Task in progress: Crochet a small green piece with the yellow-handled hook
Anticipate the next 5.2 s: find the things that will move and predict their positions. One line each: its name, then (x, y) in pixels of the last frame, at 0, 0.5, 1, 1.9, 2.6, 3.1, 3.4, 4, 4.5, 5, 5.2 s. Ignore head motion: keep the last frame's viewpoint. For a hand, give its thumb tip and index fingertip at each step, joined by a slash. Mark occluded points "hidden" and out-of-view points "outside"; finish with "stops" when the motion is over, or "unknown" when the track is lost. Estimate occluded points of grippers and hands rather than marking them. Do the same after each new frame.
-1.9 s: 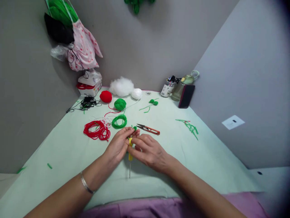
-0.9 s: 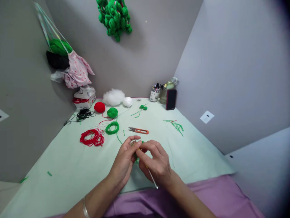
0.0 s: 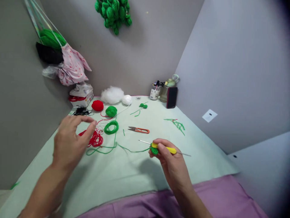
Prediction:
yellow-handled crochet hook: (164, 148) (160, 152) (159, 153) (156, 154) (158, 148) (157, 150) (156, 152) (159, 152) (158, 153) stops
small green crochet piece: (154, 150) (147, 150) (148, 149) (143, 150) (147, 149) (146, 151) (145, 150) (147, 149) (145, 148) stops
green working yarn strand: (125, 148) (122, 150) (109, 153) (130, 142) (134, 147) (138, 148) (130, 148) (130, 141) (134, 148) stops
left hand: (101, 125)/(94, 125) (92, 115)/(112, 129) (141, 150)/(142, 148) (145, 150)/(141, 147) (130, 156)/(128, 156) (128, 131)/(119, 157) (94, 119)/(104, 151) (94, 125)/(119, 147) (147, 148)/(143, 139) (147, 146)/(143, 138) (147, 144)/(144, 138)
right hand: (158, 143)/(153, 143) (150, 146)/(146, 147) (153, 146)/(147, 145) (143, 150)/(145, 148) (148, 148)/(150, 146) (146, 149)/(149, 149) (146, 149)/(148, 149) (147, 147)/(149, 148) (147, 147)/(148, 149) (145, 147)/(147, 147) (146, 147)/(145, 146)

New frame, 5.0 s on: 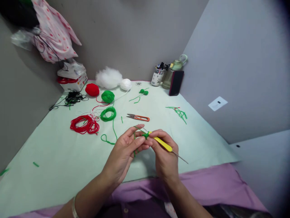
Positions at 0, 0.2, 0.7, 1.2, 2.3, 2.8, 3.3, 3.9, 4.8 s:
yellow-handled crochet hook: (161, 142) (162, 144) (172, 141) (171, 145) (171, 140) (172, 143) (176, 137) (180, 163) (172, 147)
small green crochet piece: (146, 136) (145, 138) (146, 142) (147, 143) (146, 144) (146, 144) stops
green working yarn strand: (135, 136) (134, 135) (135, 129) (134, 127) (134, 129) (133, 128) (134, 129) (135, 129) (137, 130)
left hand: (150, 136)/(144, 126) (150, 134)/(146, 126) (151, 140)/(142, 123) (150, 146)/(136, 117) (149, 147)/(141, 123) (150, 145)/(137, 119) (149, 141)/(139, 121) (148, 139)/(139, 120) (152, 141)/(145, 125)
right hand: (146, 137)/(149, 137) (148, 137)/(147, 136) (158, 138)/(155, 136) (154, 141)/(150, 139) (159, 138)/(154, 142) (155, 140)/(149, 140) (165, 136)/(158, 141) (159, 150)/(150, 149) (153, 142)/(147, 140)

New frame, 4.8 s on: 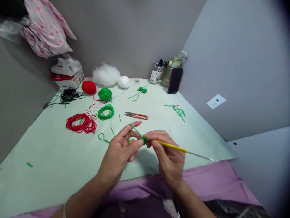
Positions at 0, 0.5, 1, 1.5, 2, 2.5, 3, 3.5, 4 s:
yellow-handled crochet hook: (171, 146) (169, 141) (174, 134) (179, 158) (170, 164) (172, 141) (175, 138) (172, 136) (179, 145)
left hand: (150, 140)/(143, 123) (148, 138)/(146, 126) (148, 137)/(145, 128) (145, 141)/(141, 127) (147, 137)/(145, 127) (149, 139)/(146, 127) (145, 135)/(143, 128) (146, 136)/(144, 129) (143, 135)/(142, 130)
right hand: (151, 141)/(144, 139) (153, 137)/(148, 138) (161, 134)/(154, 137) (158, 147)/(148, 149) (151, 147)/(144, 142) (156, 138)/(150, 140) (160, 134)/(154, 137) (158, 134)/(152, 136) (161, 141)/(153, 143)

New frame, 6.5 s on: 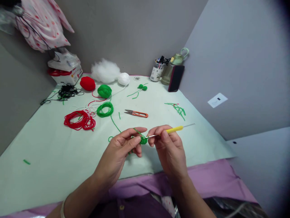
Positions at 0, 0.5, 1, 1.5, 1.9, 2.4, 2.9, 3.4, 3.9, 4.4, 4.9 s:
yellow-handled crochet hook: (173, 130) (180, 145) (182, 156) (178, 164) (177, 151) (170, 156) (170, 140) (176, 135) (180, 158) (176, 140) (154, 166)
green working yarn strand: (136, 130) (135, 130) (134, 130) (132, 129) (133, 128) (134, 128) (133, 129) (133, 129) (130, 128) (130, 126) (135, 128)
left hand: (145, 135)/(146, 131) (142, 136)/(145, 130) (142, 138)/(143, 128) (145, 140)/(139, 124) (144, 136)/(143, 125) (146, 138)/(142, 124) (146, 138)/(144, 127) (143, 136)/(143, 129) (142, 137)/(138, 123) (141, 133)/(139, 122) (146, 136)/(143, 124)
right hand: (162, 130)/(156, 136) (158, 142)/(151, 143) (156, 145)/(147, 146) (154, 149)/(145, 147) (155, 143)/(147, 140) (147, 143)/(141, 138) (153, 136)/(147, 136) (161, 135)/(153, 136) (155, 147)/(145, 146) (160, 137)/(153, 138) (143, 145)/(137, 139)

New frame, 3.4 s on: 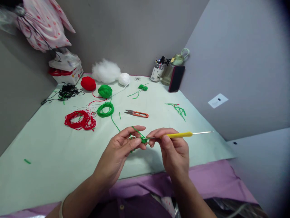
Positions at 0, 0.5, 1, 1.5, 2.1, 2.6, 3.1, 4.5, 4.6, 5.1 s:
yellow-handled crochet hook: (178, 135) (182, 158) (179, 140) (156, 166) (173, 133) (180, 143) (176, 164) (167, 155) (177, 137) (174, 132)
small green crochet piece: (144, 140) (143, 139) (140, 139) (142, 140) (144, 139) (143, 140) (143, 141) (144, 142) (138, 135) (144, 141)
left hand: (145, 136)/(145, 129) (144, 138)/(139, 123) (144, 133)/(141, 122) (148, 136)/(145, 124) (146, 136)/(144, 128) (143, 134)/(143, 128) (143, 137)/(142, 129) (146, 135)/(148, 128) (143, 134)/(145, 127) (145, 136)/(145, 128)
right hand: (163, 135)/(155, 137) (157, 147)/(148, 146) (161, 137)/(155, 138) (145, 145)/(139, 139) (158, 133)/(153, 134) (162, 140)/(154, 141) (155, 149)/(147, 147) (150, 141)/(144, 137) (159, 134)/(153, 133) (162, 131)/(155, 135)

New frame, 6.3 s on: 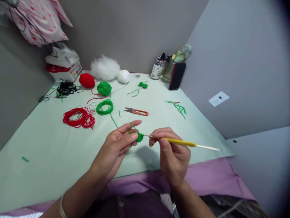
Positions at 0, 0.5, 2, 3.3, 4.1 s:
left hand: (142, 131)/(141, 121) (148, 135)/(145, 124) (143, 134)/(144, 126) (144, 130)/(145, 124) (143, 134)/(144, 127)
right hand: (161, 137)/(153, 138) (154, 137)/(148, 136) (159, 139)/(152, 141) (160, 136)/(153, 133) (161, 137)/(154, 135)

